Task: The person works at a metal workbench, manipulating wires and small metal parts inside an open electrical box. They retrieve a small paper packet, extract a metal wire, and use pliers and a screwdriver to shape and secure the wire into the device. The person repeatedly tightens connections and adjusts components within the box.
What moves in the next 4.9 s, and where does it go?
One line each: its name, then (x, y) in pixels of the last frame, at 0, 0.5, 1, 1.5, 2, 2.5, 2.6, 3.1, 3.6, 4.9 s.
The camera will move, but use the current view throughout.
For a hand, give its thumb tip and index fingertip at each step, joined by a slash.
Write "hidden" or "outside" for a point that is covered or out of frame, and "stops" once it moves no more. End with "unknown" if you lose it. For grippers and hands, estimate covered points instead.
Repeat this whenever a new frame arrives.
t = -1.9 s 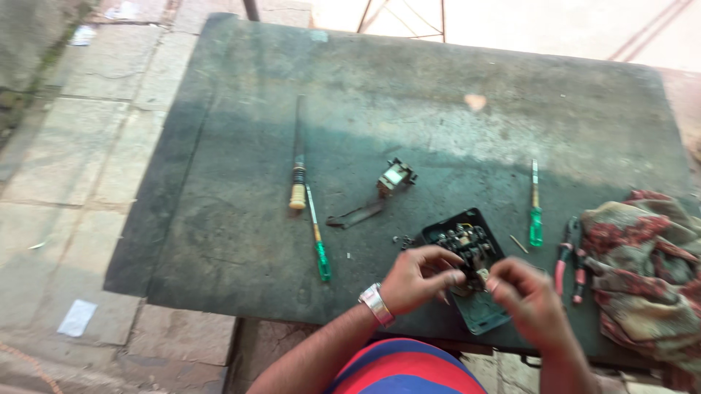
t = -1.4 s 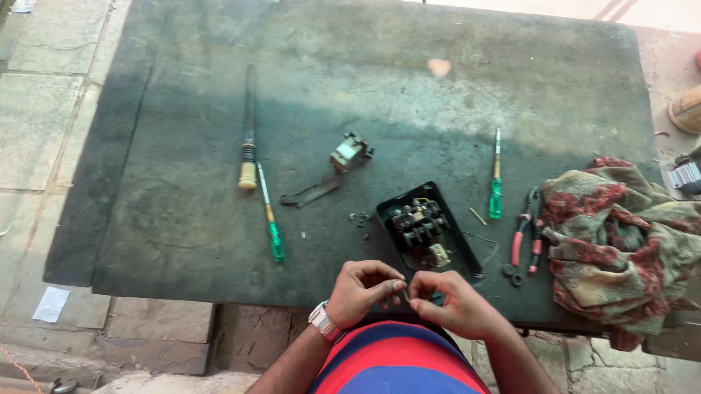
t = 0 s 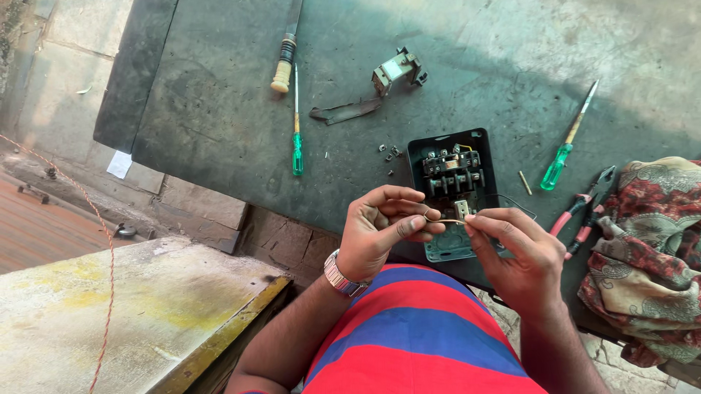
bent cream-colored wire: (447, 221) (426, 217) (428, 211) (452, 215) (456, 217) (502, 267) (496, 274) hidden hidden hidden
left hand: (418, 219)/(421, 196) (397, 206)/(395, 181) (393, 207)/(398, 181) (357, 173)/(353, 161) (425, 231)/(432, 224) (475, 270)/(469, 271) (498, 293)/(492, 295) outside outside/(627, 393) outside
right hand: (467, 226)/(471, 215) (445, 233)/(447, 223) (451, 213)/(454, 202) (476, 201)/(480, 197) (483, 208)/(490, 203) (520, 282)/(528, 279) (513, 304)/(523, 310) outside outside outside

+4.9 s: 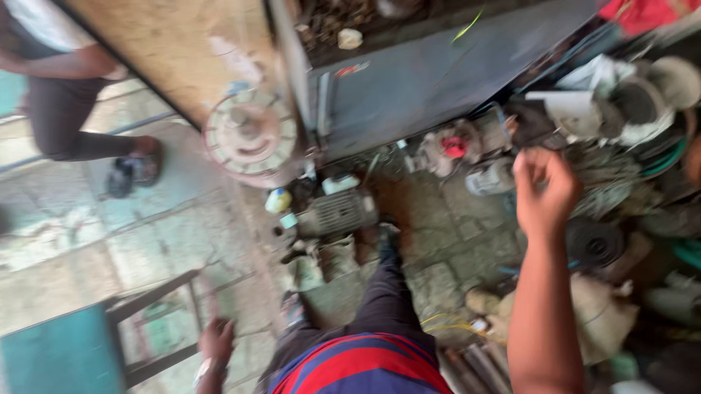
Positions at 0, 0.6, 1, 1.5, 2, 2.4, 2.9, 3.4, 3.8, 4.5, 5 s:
yellowish open packet of wire pieces: hidden (618, 45) (362, 194) (250, 393) (243, 351) (241, 341) (238, 342) (236, 348) (239, 347) outside outside
pliers with red and yellow handles: hidden (408, 48) (408, 48) (408, 48) (408, 48) (459, 21) (449, 20) (458, 28) (442, 31) hidden hidden
left hand: (238, 313)/(236, 315) (263, 347)/(258, 350) (259, 382)/(261, 376) outside (278, 377)/(260, 382) (272, 375)/(257, 367) (269, 375)/(254, 370) (268, 378)/(252, 381) (269, 379)/(253, 384) outside outside
right hand: (521, 159)/(527, 162) (602, 54)/(606, 41) (377, 229)/(379, 221) (301, 390)/(293, 389) (368, 197)/(348, 191) (459, 68)/(454, 56) (453, 55)/(450, 48) (464, 35)/(463, 35) (461, 25)/(460, 24) (258, 363)/(254, 363) outside

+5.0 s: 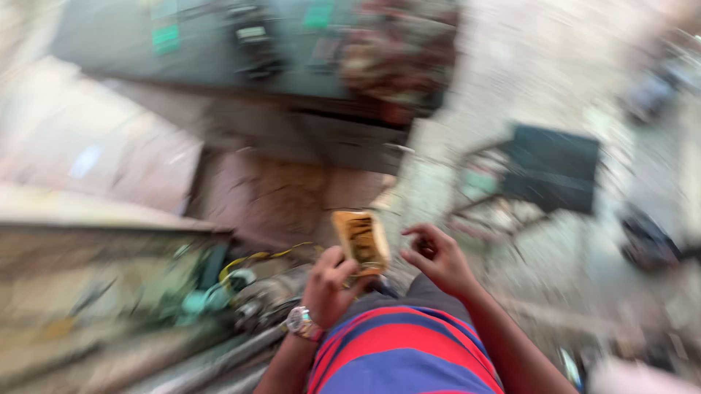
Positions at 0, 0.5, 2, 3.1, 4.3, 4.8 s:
yellowish open packet of wire pieces: (361, 241) (320, 283) (216, 156) (217, 146) (207, 134) (228, 130)
left hand: (370, 281)/(356, 272) (341, 325)/(325, 309) (43, 268)/(4, 236) (49, 246)/(38, 236) outside/(11, 313) (43, 259)/(61, 243)
right hand: (403, 258)/(403, 241) (358, 312)/(354, 304) (235, 197)/(237, 188) (246, 186)/(247, 176) (243, 173)/(235, 163) (259, 163)/(258, 143)

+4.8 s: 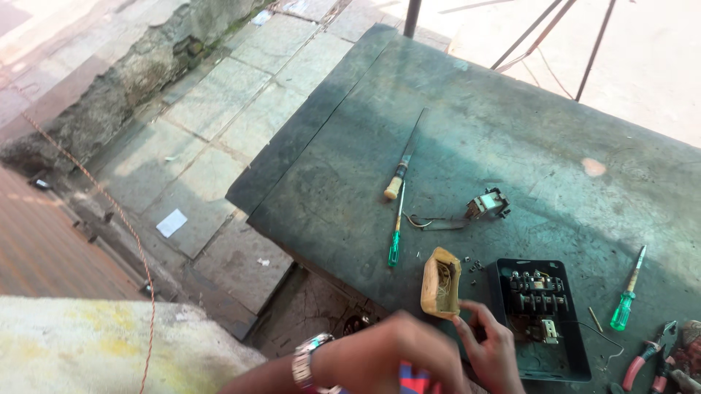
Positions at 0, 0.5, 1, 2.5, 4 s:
yellowish open packet of wire pieces: (440, 283) (481, 290) (478, 278) (458, 256) (455, 257)
left hand: (433, 392)/(434, 379) (480, 318)/(477, 305) (463, 311)/(467, 302) (435, 284)/(476, 227) (434, 286)/(476, 243)
right hand: (459, 324)/(464, 306) (526, 366)/(524, 352) outside (453, 288)/(448, 275) (448, 300)/(448, 296)

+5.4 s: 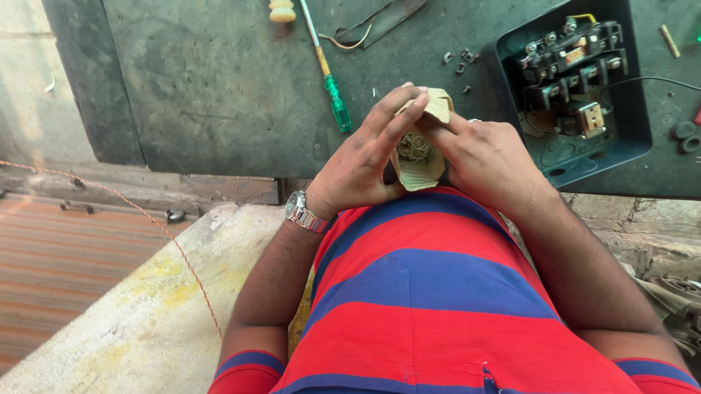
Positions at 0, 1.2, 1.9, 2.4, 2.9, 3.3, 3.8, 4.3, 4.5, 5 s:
yellowish open packet of wire pieces: (418, 140) (425, 143) (424, 142) (422, 144) (420, 145) (418, 143) (416, 131) (392, 116) (388, 122) (355, 108)
short white hooked wire: hidden hidden hidden (423, 150) (427, 163) (422, 170) (411, 144) (425, 124) (431, 115) (488, 121)
left hand: (411, 188)/(426, 97) (415, 187)/(440, 110) (408, 190)/(431, 106) (413, 188)/(427, 105) (405, 194)/(422, 102) (406, 193)/(411, 97) (408, 184)/(394, 83) (404, 172)/(355, 73) (398, 182)/(336, 102) (453, 147)/(454, 137)
right hand: (447, 154)/(427, 123) (457, 181)/(453, 174) (447, 163)/(446, 154) (437, 162)/(439, 153) (433, 165)/(435, 144) (433, 166)/(433, 141) (426, 145)/(438, 136) (421, 132)/(422, 115) (446, 129)/(443, 113) (512, 102)/(527, 99)

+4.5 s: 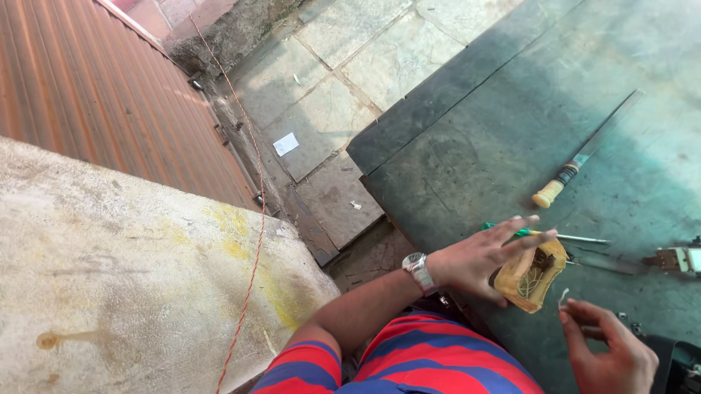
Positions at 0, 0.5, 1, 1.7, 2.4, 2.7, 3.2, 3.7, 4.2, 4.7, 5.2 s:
yellowish open packet of wire pieces: (531, 273) (517, 243) stops
short white hooked wire: (563, 298) (593, 341) (592, 353) (621, 354) outside (688, 379) (686, 379) outside (540, 315) (543, 315) (543, 306)
left hand: (516, 310)/(558, 234) (578, 328)/(575, 324) (582, 335)/(581, 338) (607, 332)/(604, 333) (610, 345)/(611, 342) (601, 338)/(605, 330) (596, 342)/(602, 333) (573, 258)/(578, 246) (558, 295)/(582, 287) (551, 304)/(564, 297) (543, 298)/(555, 294)
right hand: (565, 315)/(573, 304) (607, 349)/(619, 358) (610, 364)/(627, 382) (627, 384)/(638, 387) (689, 391)/(678, 389) (691, 383)/(679, 386) (689, 389)/(678, 393) outside (545, 320)/(541, 320) (536, 317)/(531, 317) (535, 320)/(528, 311)

